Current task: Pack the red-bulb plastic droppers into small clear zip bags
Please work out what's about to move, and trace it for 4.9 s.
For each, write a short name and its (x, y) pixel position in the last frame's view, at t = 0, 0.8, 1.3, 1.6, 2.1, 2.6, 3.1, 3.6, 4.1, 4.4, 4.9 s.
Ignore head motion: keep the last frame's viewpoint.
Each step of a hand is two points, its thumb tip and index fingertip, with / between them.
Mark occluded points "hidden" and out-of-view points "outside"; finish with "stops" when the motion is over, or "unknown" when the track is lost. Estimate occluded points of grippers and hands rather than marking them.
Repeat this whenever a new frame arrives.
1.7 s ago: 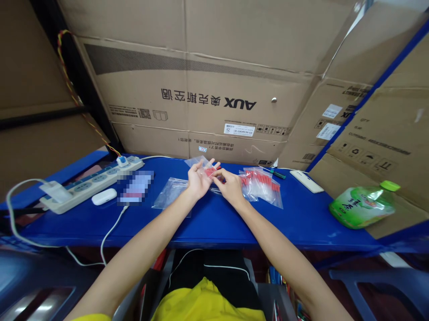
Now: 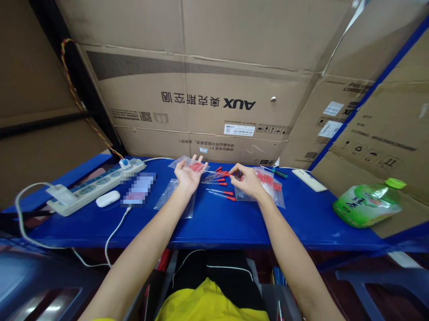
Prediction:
clear zip bag: (188, 165) (197, 167) (201, 166) (201, 166) (205, 166) (207, 166) (205, 168) (209, 170) (234, 171) (229, 175) (219, 181)
red-bulb plastic dropper: (220, 174) (206, 174) (207, 172) (207, 171) hidden hidden hidden hidden hidden hidden hidden
left hand: (187, 161)/(189, 155) (195, 162)/(198, 157) (204, 165)/(206, 155) (204, 165)/(209, 155) (207, 166)/(213, 155) (211, 168)/(217, 156) (204, 165)/(213, 157) (204, 162)/(217, 158) (209, 155)/(212, 154) (222, 163)/(221, 166) (218, 162)/(218, 166)
right hand: (232, 177)/(230, 176) (212, 181)/(211, 179) (212, 179)/(212, 179) (212, 180)/(210, 179) (214, 179)/(213, 171) (214, 179)/(214, 179) (219, 175)/(218, 176) (220, 177)/(217, 175) (244, 159)/(245, 159) (239, 160)/(242, 158) (228, 168)/(226, 165)

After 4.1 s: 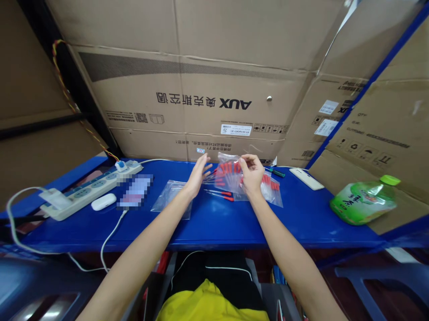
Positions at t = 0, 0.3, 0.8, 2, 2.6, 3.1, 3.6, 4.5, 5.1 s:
clear zip bag: (230, 171) (228, 175) (215, 182) (214, 189) (214, 187) (213, 187) (211, 187) (210, 182) (211, 182)
left hand: (205, 156)/(208, 154) (218, 163)/(218, 166) (214, 162)/(214, 167) (220, 169)/(219, 173) (220, 168)/(218, 173) (221, 169)/(221, 172) (223, 172)/(221, 174) (220, 169)/(219, 170) (220, 168)/(219, 170)
right hand: (240, 159)/(241, 159) (235, 160)/(239, 157) (224, 168)/(222, 166) (220, 173)/(222, 175) (220, 172)/(222, 175) (221, 172)/(224, 175) (220, 172)/(223, 176) (222, 169)/(225, 174) (223, 169)/(226, 174)

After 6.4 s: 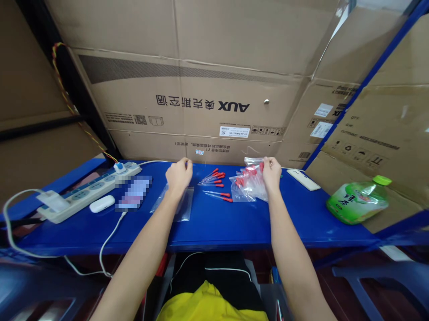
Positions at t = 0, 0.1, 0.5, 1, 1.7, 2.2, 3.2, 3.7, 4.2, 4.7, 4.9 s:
clear zip bag: (255, 177) (260, 180) (272, 184) stops
clear zip bag: hidden (176, 198) (175, 195) (183, 176) (205, 174) (210, 174) (202, 164) (195, 168) (187, 168) (185, 166) (193, 166)
red-bulb plastic dropper: (217, 193) (217, 193) (217, 193) (217, 193) (217, 193) (217, 193) (217, 193) (217, 193) (217, 185) (212, 176) (205, 175)
left hand: (190, 162)/(190, 164) (181, 165)/(179, 167) (181, 178)/(176, 181) (190, 166)/(190, 164) (215, 175)/(215, 172) (220, 179)/(220, 179) (210, 163)/(210, 160) (199, 161)/(201, 163) (186, 160)/(189, 162) (182, 159)/(187, 159) (193, 160)/(198, 160)
right hand: (265, 157)/(263, 164) (270, 162)/(268, 167) (271, 170)/(276, 169) (242, 165)/(240, 162) (221, 177)/(222, 180) (222, 180)/(219, 172) (214, 178)/(217, 177) (220, 182)/(223, 184) (227, 189)/(225, 187) (218, 179)/(219, 180) (211, 182)/(211, 180)

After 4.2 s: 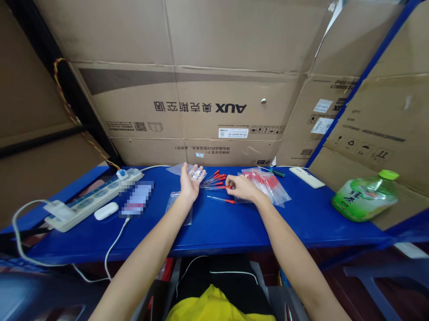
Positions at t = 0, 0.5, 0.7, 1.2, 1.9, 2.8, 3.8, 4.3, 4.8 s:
clear zip bag: (187, 171) (185, 170) (193, 170) (198, 170) (202, 172) (187, 172) (200, 171) (206, 172) (196, 168)
red-bulb plastic dropper: (219, 187) (212, 178) (205, 178) (205, 176) (207, 176) hidden hidden hidden hidden
red-bulb plastic dropper: (222, 200) (222, 200) (222, 200) (222, 200) (222, 200) (217, 184) (208, 177) (213, 176) hidden
left hand: (186, 164)/(190, 166) (182, 163)/(187, 163) (193, 163)/(198, 163) (204, 167)/(206, 166) (206, 169)/(212, 166) (188, 167)/(192, 164) (205, 169)/(207, 165) (209, 172)/(214, 166) (195, 165)/(204, 157)
right hand: (229, 190)/(226, 188) (218, 181)/(219, 182) (212, 185)/(212, 182) (214, 180)/(215, 181) (215, 178)/(222, 179) (223, 187)/(223, 187) (211, 184)/(210, 183) (215, 179)/(224, 183) (225, 177)/(224, 176)

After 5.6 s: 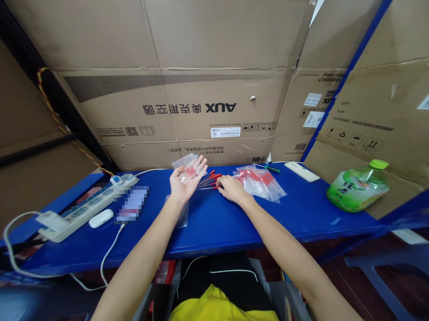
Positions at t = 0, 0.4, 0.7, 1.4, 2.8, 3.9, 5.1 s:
clear zip bag: (187, 167) (172, 172) (178, 170) (191, 169) (198, 171) (202, 170) (191, 171)
red-bulb plastic dropper: (210, 186) (207, 175) (207, 175) (203, 175) (203, 175) (208, 170) hidden
left hand: (187, 167)/(195, 156) (172, 169)/(175, 159) (180, 169)/(182, 159) (196, 172)/(200, 157) (202, 172)/(206, 166) (211, 172)/(206, 162) (195, 167)/(192, 165)
right hand: (220, 187)/(217, 187) (220, 177)/(218, 177) (214, 178)/(211, 179) (211, 178)/(210, 178) (209, 177)/(215, 177) (215, 173)/(219, 168) (217, 183)/(215, 182)

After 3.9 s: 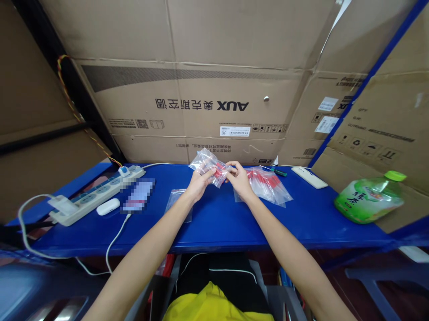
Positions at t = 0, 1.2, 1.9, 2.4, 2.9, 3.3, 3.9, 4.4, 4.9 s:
clear zip bag: (209, 167) (198, 167) (189, 165) (188, 165) (191, 165) (192, 166) (206, 170) (208, 170) (209, 172)
red-bulb plastic dropper: hidden (213, 183) (218, 176) (218, 171) (222, 166) (222, 163) (218, 169) (213, 172) (214, 173)
left hand: (218, 170)/(214, 159) (202, 164)/(198, 162) (183, 165)/(187, 161) (185, 164)/(187, 161) (188, 164)/(191, 161) (189, 164)/(193, 161) (206, 169)/(210, 163) (214, 172)/(213, 165) (218, 176)/(216, 166)
right hand: (222, 171)/(226, 167) (223, 182)/(220, 180) (227, 177)/(225, 175) (229, 172)/(227, 171) (233, 171)/(232, 168) (234, 170)/(233, 167) (227, 172)/(228, 170) (223, 174)/(222, 173) (223, 171)/(226, 170)

